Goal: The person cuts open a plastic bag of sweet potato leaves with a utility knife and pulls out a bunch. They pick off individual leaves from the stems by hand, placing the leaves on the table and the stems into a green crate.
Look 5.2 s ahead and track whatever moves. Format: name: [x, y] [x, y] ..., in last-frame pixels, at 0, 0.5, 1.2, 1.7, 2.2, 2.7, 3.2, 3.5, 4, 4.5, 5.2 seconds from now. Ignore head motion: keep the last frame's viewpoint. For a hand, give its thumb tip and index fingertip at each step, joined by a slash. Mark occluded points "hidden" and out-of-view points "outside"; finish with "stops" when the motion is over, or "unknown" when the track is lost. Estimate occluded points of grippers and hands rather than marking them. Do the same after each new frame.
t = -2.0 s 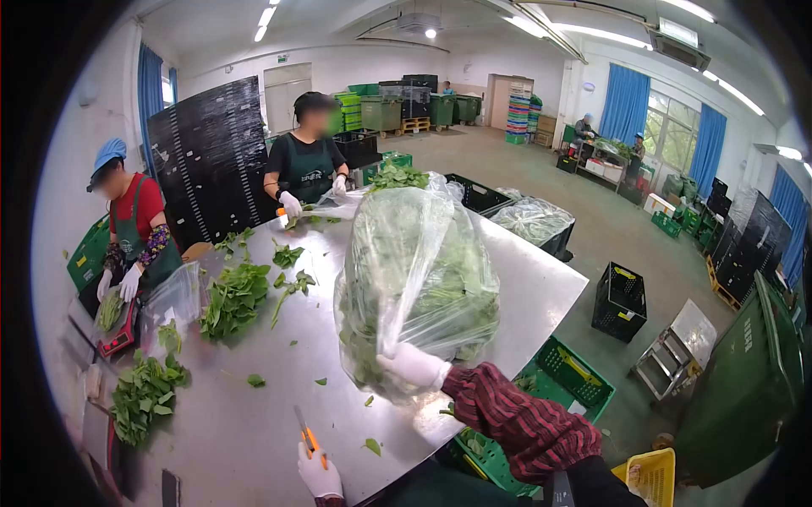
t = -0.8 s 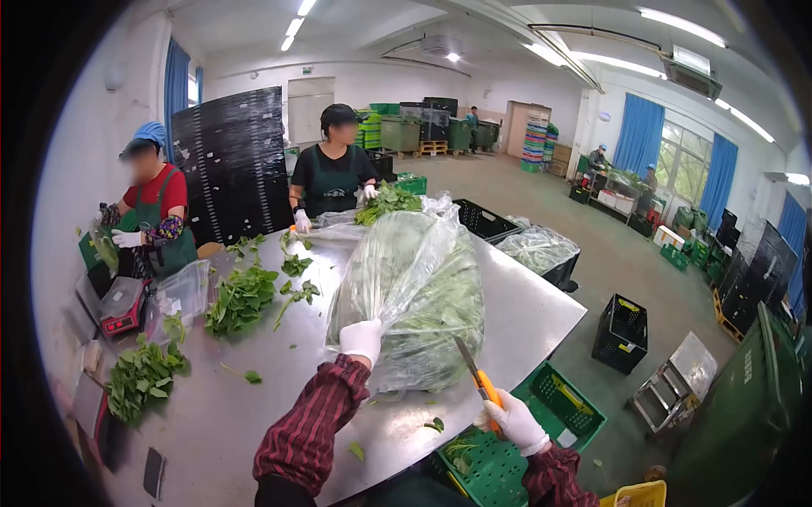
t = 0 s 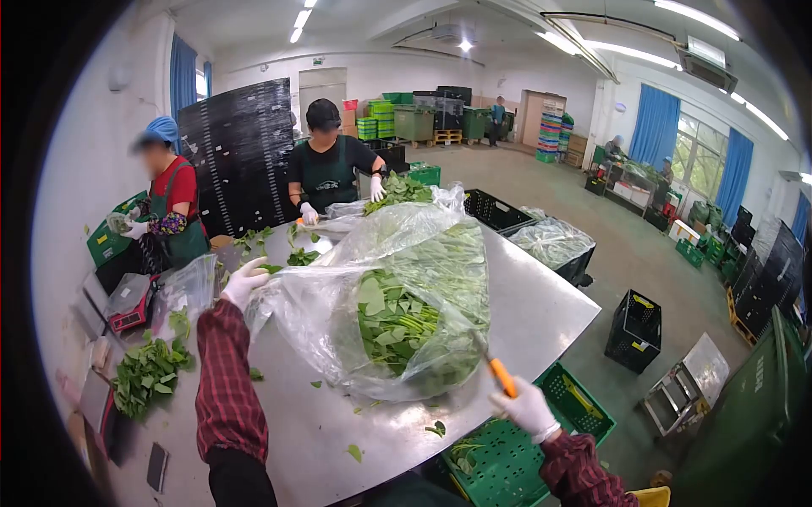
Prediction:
clear plastic bag of sweet potato leaves: [400, 302] [404, 303] [382, 316] [360, 325] [376, 314] [383, 308] [388, 300] [398, 323] [390, 295] [364, 327] [393, 320]
orange utility knife: [499, 373] [475, 296] [398, 446] [462, 398] [400, 352] [644, 319] [472, 266] [629, 298] [560, 303] [532, 309] [504, 296]
left hand: [265, 276]/[264, 264] [429, 414]/[429, 398] [235, 414]/[244, 412] [326, 365]/[330, 336] [344, 281]/[350, 276] [271, 209]/[270, 207] [280, 167]/[279, 163] [253, 238]/[253, 229] [338, 405]/[342, 388] [326, 450]/[338, 434] [384, 305]/[403, 281]
right hand: [488, 397]/[498, 396] [486, 309]/[491, 308] [395, 469]/[396, 461] [480, 406]/[474, 389] [432, 343]/[428, 334] [639, 326]/[643, 319] [501, 268]/[503, 270] [628, 303]/[630, 304] [555, 313]/[557, 315] [522, 320]/[524, 308] [515, 301]/[519, 280]

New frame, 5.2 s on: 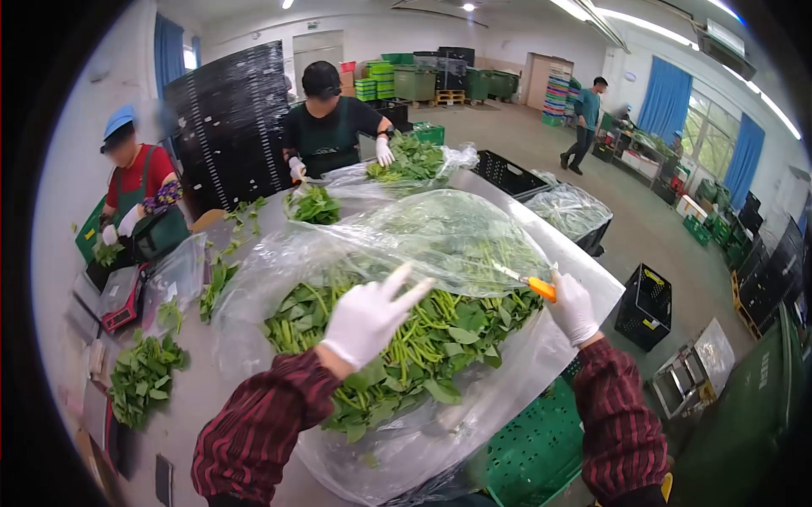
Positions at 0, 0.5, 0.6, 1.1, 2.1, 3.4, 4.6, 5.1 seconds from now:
clear plastic bag of sweet potato leaves: [406, 317] [426, 314] [416, 304] [410, 302] [404, 321] [405, 308] stops
orange utility knife: [538, 286] [550, 223] [626, 200] [503, 278] [579, 306] outside [199, 476] [199, 476]
left hand: [397, 309]/[424, 279] [443, 209]/[446, 206] [379, 174]/[375, 172] [398, 239]/[417, 226] [224, 348]/[229, 341] outside/[338, 494] [303, 483]/[301, 474] [307, 390]/[283, 366]
right hand: [550, 293]/[556, 268] [582, 223]/[582, 223] [628, 219]/[629, 221] [495, 305]/[517, 266] [572, 306]/[575, 313] outside/[379, 506] [428, 493]/[429, 469] [523, 451]/[542, 431]

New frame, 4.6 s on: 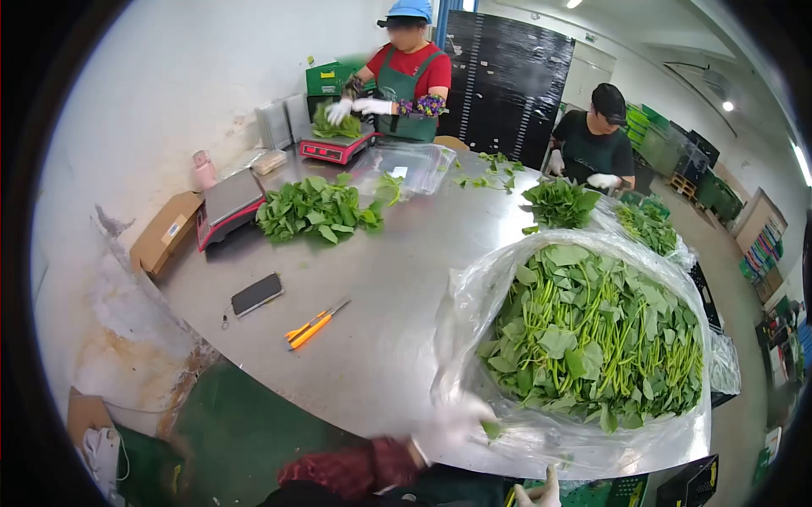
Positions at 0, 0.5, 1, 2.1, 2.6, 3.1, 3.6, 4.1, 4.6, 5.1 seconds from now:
clear plastic bag of sweet potato leaves: [586, 340] [586, 340] [600, 343] [621, 339] stops
large bunch of sweet potato leaves: hidden hidden hidden hidden hidden hidden hidden [576, 359] [525, 368] [493, 390]
single sweet potato sprig: hidden hidden hidden [649, 333] [645, 327] [590, 410] [541, 415] [539, 320] hidden hidden
left hand: [470, 414]/[485, 407] [537, 347]/[531, 315] [558, 366]/[545, 343] [474, 429]/[486, 421] [474, 429]/[487, 423] [525, 425]/[529, 429] [510, 443]/[515, 457] [569, 352]/[574, 351] [503, 411]/[509, 399] [453, 409]/[428, 408]
right hand: [522, 486]/[544, 469] [584, 505]/[605, 501] [581, 480]/[597, 478] [634, 347]/[653, 348] [640, 359]/[643, 356] [574, 437]/[579, 438] [561, 425]/[578, 413] [597, 368]/[601, 390] [496, 434]/[506, 430] [519, 445]/[523, 453]

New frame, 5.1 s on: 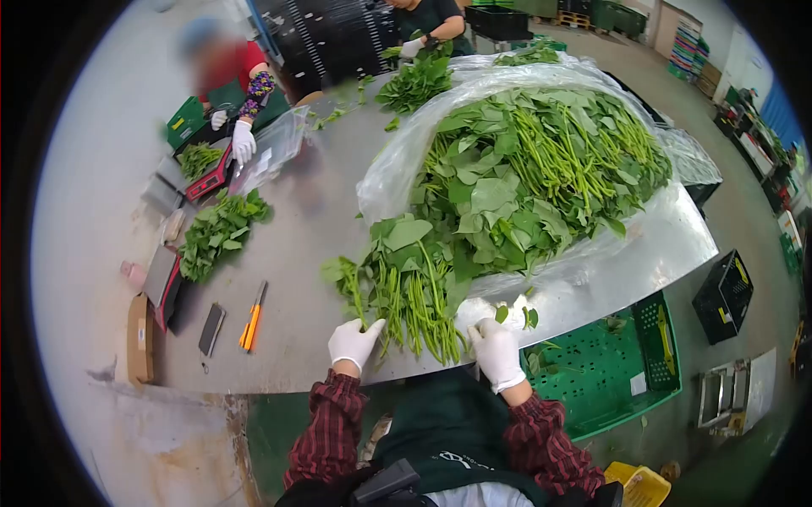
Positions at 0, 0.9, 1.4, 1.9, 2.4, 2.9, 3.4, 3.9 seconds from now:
small bunch of leafy stems: hidden [459, 285] [503, 239] [497, 296] [463, 301] [489, 308] [482, 313] [476, 305]
left hand: [383, 323]/[366, 335] [428, 329]/[421, 304] [414, 318]/[415, 300] [462, 355]/[468, 345] [465, 361]/[472, 356] [480, 371]/[491, 364] [460, 351]/[474, 354] [477, 345]/[492, 346]
right hand: [464, 328]/[476, 333] [460, 306]/[463, 311] [491, 313]/[485, 311] [486, 359]/[490, 364] [595, 357]/[599, 355] [494, 368]/[495, 367] [467, 397]/[460, 378] [519, 414]/[519, 404]

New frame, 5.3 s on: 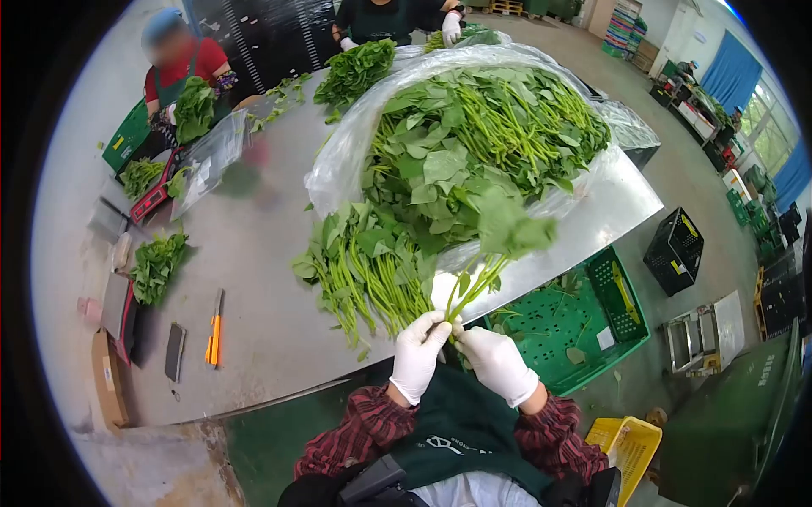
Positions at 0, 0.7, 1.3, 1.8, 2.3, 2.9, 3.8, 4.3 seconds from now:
small bunch of leafy stems: [480, 279] [318, 274] [322, 275] [342, 272] [335, 257] [309, 260] [355, 265] [354, 272]
left hand: [445, 322]/[452, 315] [352, 317]/[351, 304] [351, 313]/[360, 301] [375, 285]/[386, 271] [376, 288]/[383, 287] [351, 290]/[360, 290] [385, 306]/[402, 306] [401, 314]/[414, 304]
right hand: [458, 350]/[464, 346] [446, 322]/[457, 322] [436, 302]/[446, 297] [471, 248]/[473, 251] [416, 311]/[408, 306] [528, 257]/[527, 265] [429, 313]/[434, 315] [422, 326]/[427, 314]

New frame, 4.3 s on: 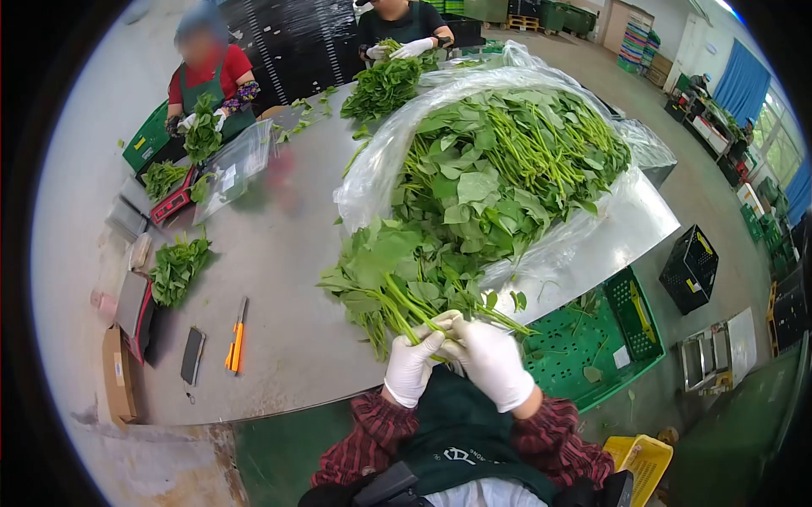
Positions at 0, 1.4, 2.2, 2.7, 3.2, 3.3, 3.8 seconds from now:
small bunch of leafy stems: [391, 289] [365, 300] [321, 276] [387, 281] [379, 286] [391, 285] [415, 298]
left hand: [436, 330]/[448, 321] [393, 335]/[406, 335] [374, 294]/[381, 293] [425, 319]/[429, 319] [420, 317]/[426, 317] [438, 322]/[439, 323] [434, 330]/[434, 334]
right hand: [456, 342]/[461, 331] [458, 341]/[477, 343] [484, 294]/[481, 309] [436, 330]/[434, 325] [572, 304]/[580, 305] [519, 326]/[522, 317] [464, 374]/[463, 373]

